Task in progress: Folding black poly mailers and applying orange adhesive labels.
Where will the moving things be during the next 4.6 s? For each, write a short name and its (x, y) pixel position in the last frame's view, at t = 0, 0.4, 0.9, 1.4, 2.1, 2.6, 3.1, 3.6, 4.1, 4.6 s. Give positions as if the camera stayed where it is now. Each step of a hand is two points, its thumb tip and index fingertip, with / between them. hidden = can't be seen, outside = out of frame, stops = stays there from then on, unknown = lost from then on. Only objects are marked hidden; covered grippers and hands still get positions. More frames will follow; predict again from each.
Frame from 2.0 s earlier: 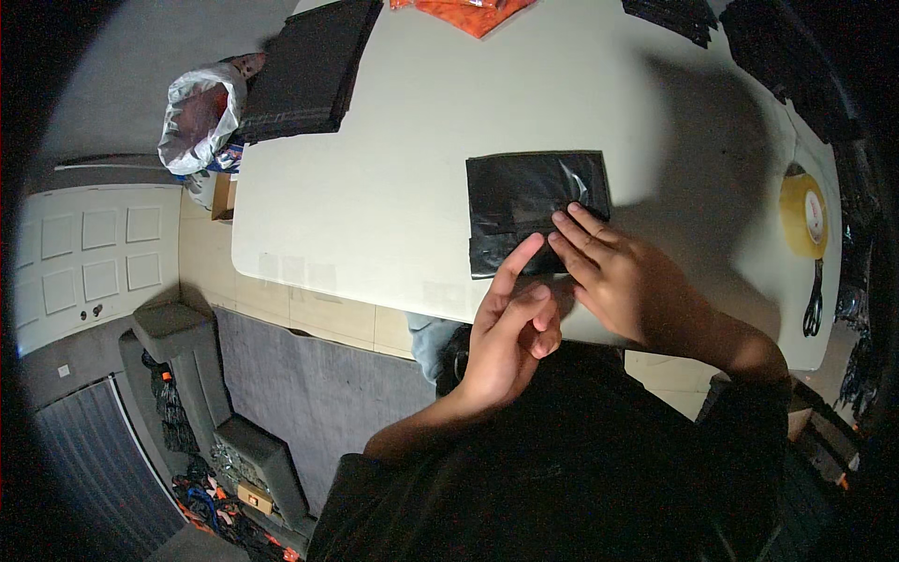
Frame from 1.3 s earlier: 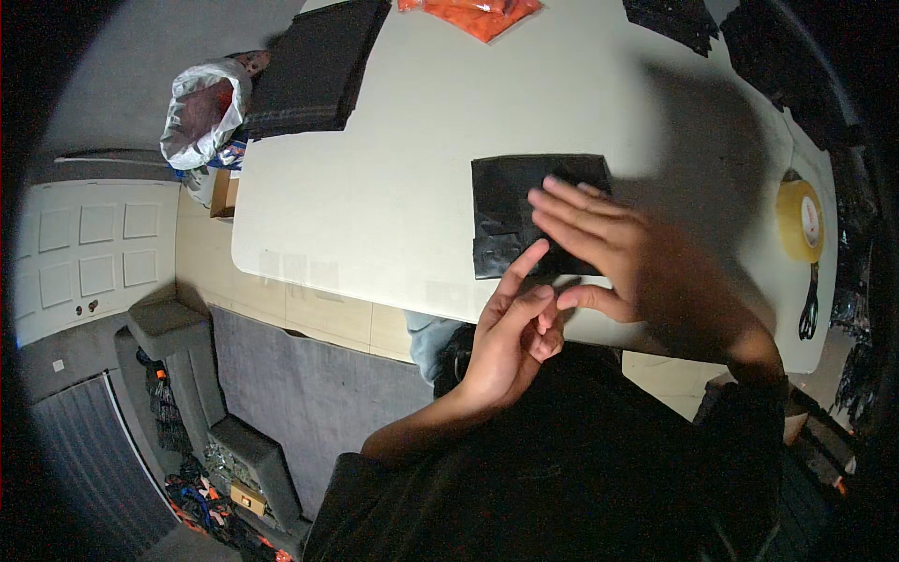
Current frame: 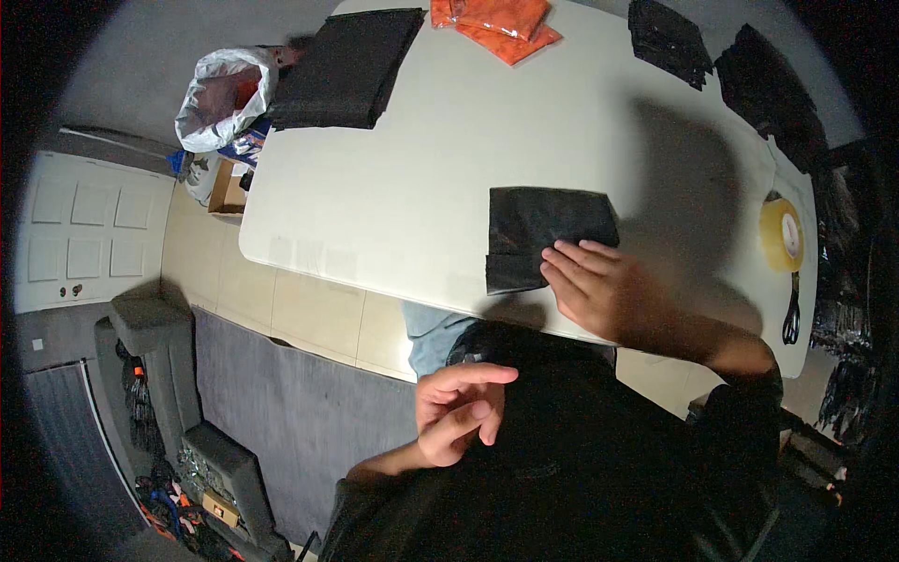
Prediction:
small folded black mailer: (551, 239) (521, 207) (504, 200) (520, 219) (668, 26) (651, 27) (655, 26) (656, 27) (668, 23) (668, 23)
left hand: (481, 406)/(511, 366) (466, 395)/(487, 361) (550, 320)/(563, 290) (526, 320)/(530, 298) (521, 328)/(530, 311) (547, 362)/(554, 341) (562, 371)/(571, 350) unknown
right hand: (561, 298)/(549, 267) (566, 183)/(547, 141) (495, 267)/(449, 211) (507, 186)/(490, 136) (698, 18)/(696, 28) (621, 5)/(668, 15) (624, 6)/(681, 20) outside/(687, 27) (647, 76)/(654, 91) (642, 70)/(649, 72)

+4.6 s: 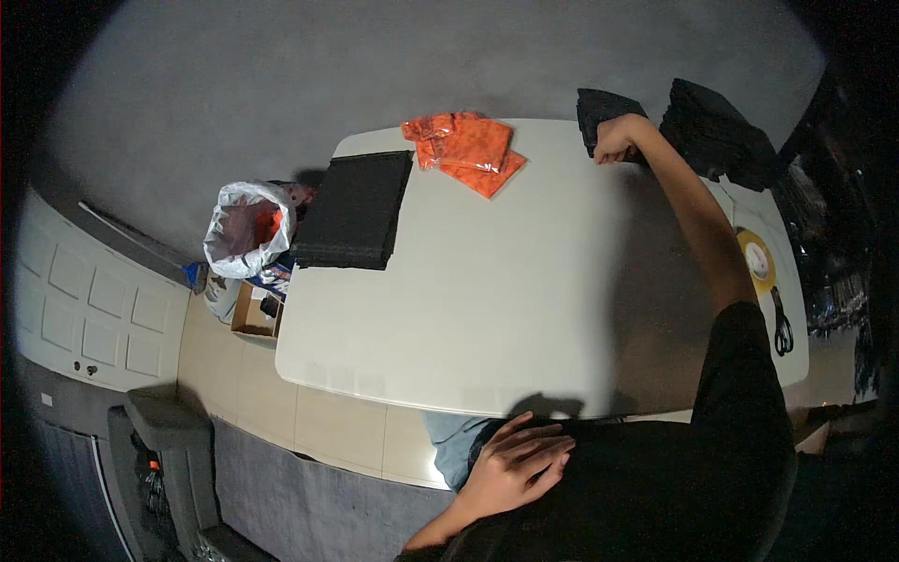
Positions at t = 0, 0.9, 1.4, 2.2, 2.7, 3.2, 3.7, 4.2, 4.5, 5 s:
left hand: (564, 457)/(568, 445) (540, 133)/(538, 125) (596, 114)/(579, 103) (601, 117)/(582, 102) (512, 193)/(509, 162) (400, 295)/(391, 295) (326, 208)/(309, 199) (326, 208)/(304, 201) (320, 212)/(301, 205) (313, 207)/(300, 204)
right hand: (600, 164)/(607, 163) (676, 115)/(664, 108) (657, 126)/(645, 120) (662, 123)/(643, 102) (640, 123)/(644, 112) (655, 120)/(654, 114) (666, 128)/(656, 119) (660, 122)/(651, 115) (653, 121)/(645, 115) (652, 121)/(648, 118)

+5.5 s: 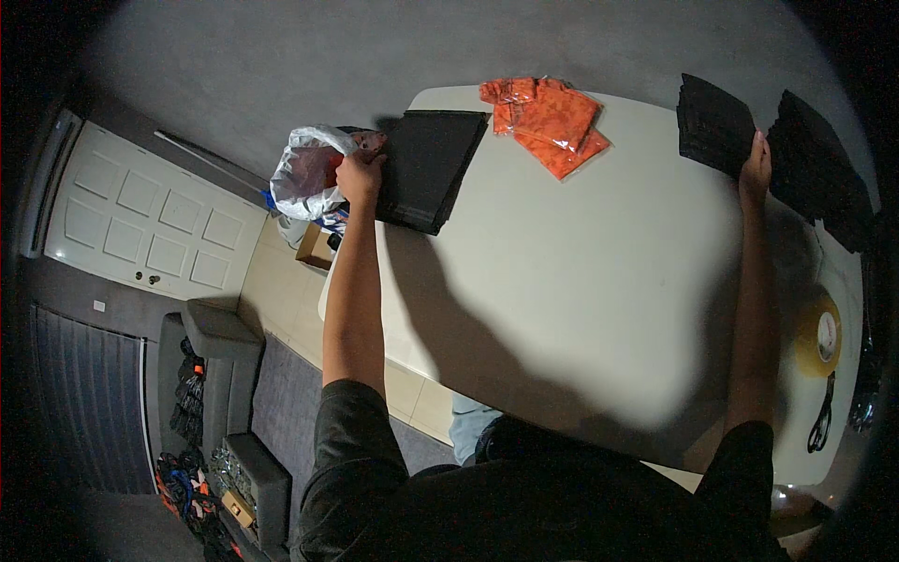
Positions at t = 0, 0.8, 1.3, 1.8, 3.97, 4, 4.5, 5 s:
flat black poly mailer: (427, 167) (428, 167) (431, 167) (428, 171) (521, 323) (524, 319) (530, 319) (556, 298)
left hand: (382, 156)/(369, 153) (385, 154)/(373, 151) (385, 153)/(376, 149) (376, 155)/(369, 153) (472, 263)/(465, 265) (477, 266)/(469, 266) (479, 294)/(466, 293) (472, 277)/(471, 253)
right hand: (756, 132)/(751, 127) (757, 134)/(751, 127) (754, 134)/(753, 129) (754, 129)/(752, 130) (550, 194)/(549, 176) (534, 218)/(535, 197) (529, 240)/(541, 229) (572, 193)/(598, 208)

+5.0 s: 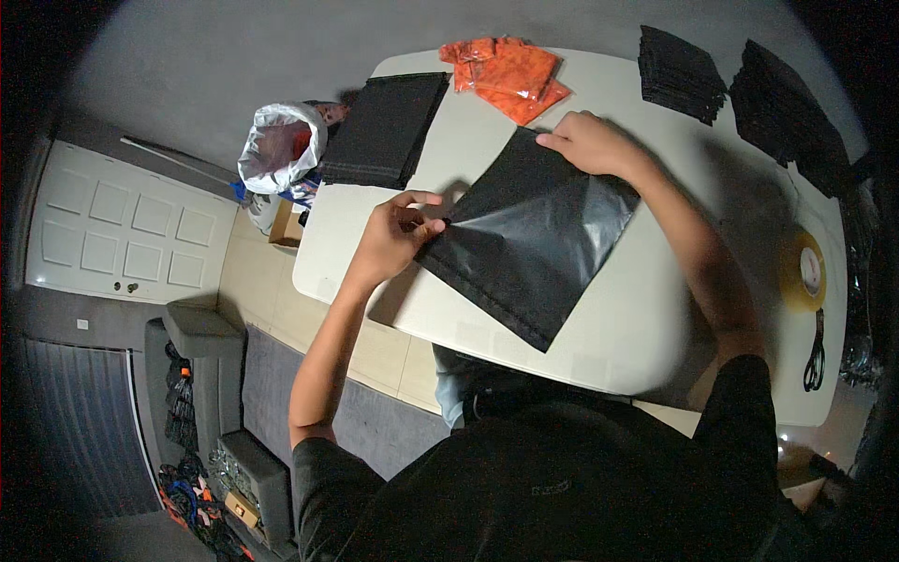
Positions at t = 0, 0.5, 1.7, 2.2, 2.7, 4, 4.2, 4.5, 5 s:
flat black poly mailer: (528, 235) (512, 228) (506, 224) (499, 229) (502, 236) (478, 265) (466, 268) (470, 301) (489, 280)
clear packet of orange labels: (515, 69) (515, 69) (518, 68) (549, 30) (603, 165) (615, 134) (576, 162) (497, 255) (613, 135)
left hand: (443, 224)/(440, 201) (434, 234)/(431, 215) (525, 289)/(539, 266) (522, 275)/(528, 258) (519, 279)/(522, 268) (337, 209)/(346, 212) (337, 221)/(344, 223) (372, 230)/(370, 231) (425, 234)/(417, 232)
right hand: (538, 137)/(565, 152) (546, 82)/(551, 79) (540, 84)/(539, 55) (553, 40)/(555, 12) (605, 137)/(595, 124) (631, 113)/(640, 107) (593, 125)/(592, 106) (493, 224)/(498, 205) (619, 94)/(615, 97)

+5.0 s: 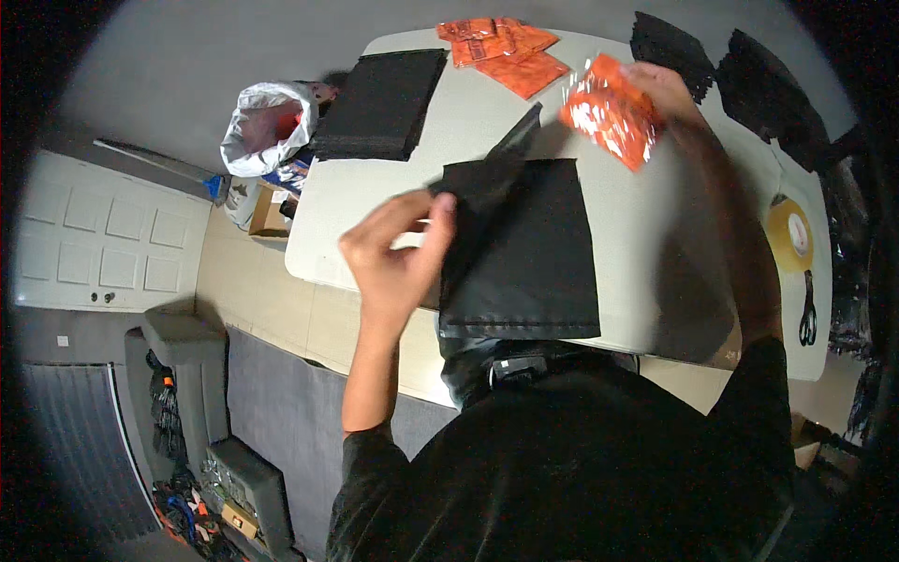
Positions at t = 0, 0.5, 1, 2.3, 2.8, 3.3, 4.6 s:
flat black poly mailer: (515, 246) (514, 250) (514, 239) (541, 235) stops
clear packet of orange labels: (612, 111) (560, 92) stops
left hand: (446, 201)/(437, 200) (546, 353)/(556, 306) (549, 380)/(551, 369) (452, 200)/(438, 173) (448, 200)/(446, 187) (453, 201)/(449, 169) (446, 185)/(441, 161)
right hand: (615, 74)/(608, 77) (530, 177)/(522, 165) (497, 145)/(506, 143) (468, 189)/(460, 173) (470, 191)/(461, 178) stops

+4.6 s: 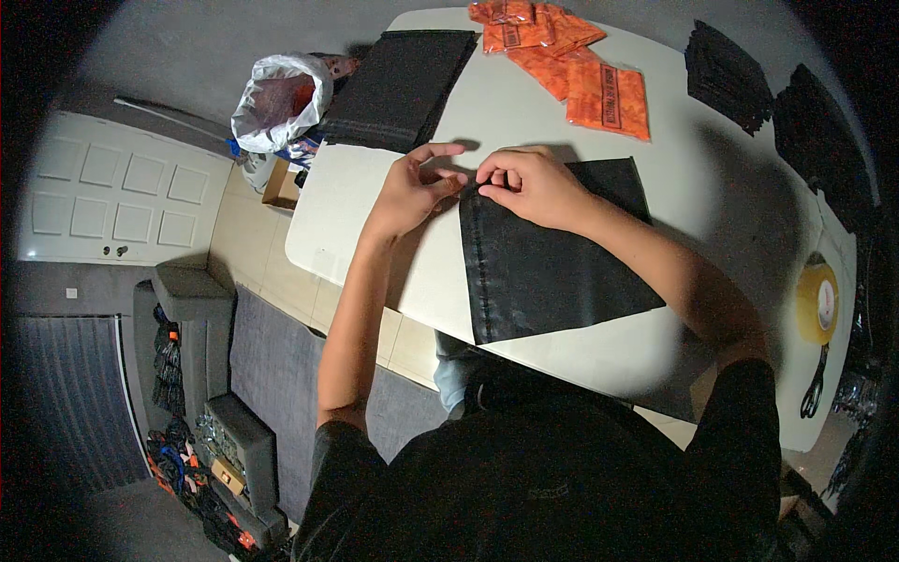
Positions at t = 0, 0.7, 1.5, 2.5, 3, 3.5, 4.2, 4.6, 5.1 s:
flat black poly mailer: (558, 253) (552, 228) (537, 194) (538, 209) (585, 245) (576, 288) (550, 271) stops
left hand: (462, 181)/(461, 154) (458, 151)/(460, 130) (447, 113)/(439, 99) (492, 252)/(433, 176) (500, 247)/(476, 170) (522, 265)/(510, 181) (514, 210)/(541, 150) (513, 216)/(534, 159) (511, 220)/(523, 169)
right hand: (485, 194)/(485, 182) (495, 225)/(497, 219) (816, 291)/(813, 291) (557, 221)/(543, 187) (575, 278)/(606, 223) (587, 212)/(560, 156) (594, 215)/(591, 173) (590, 220)/(576, 178) (591, 219)/(571, 179)

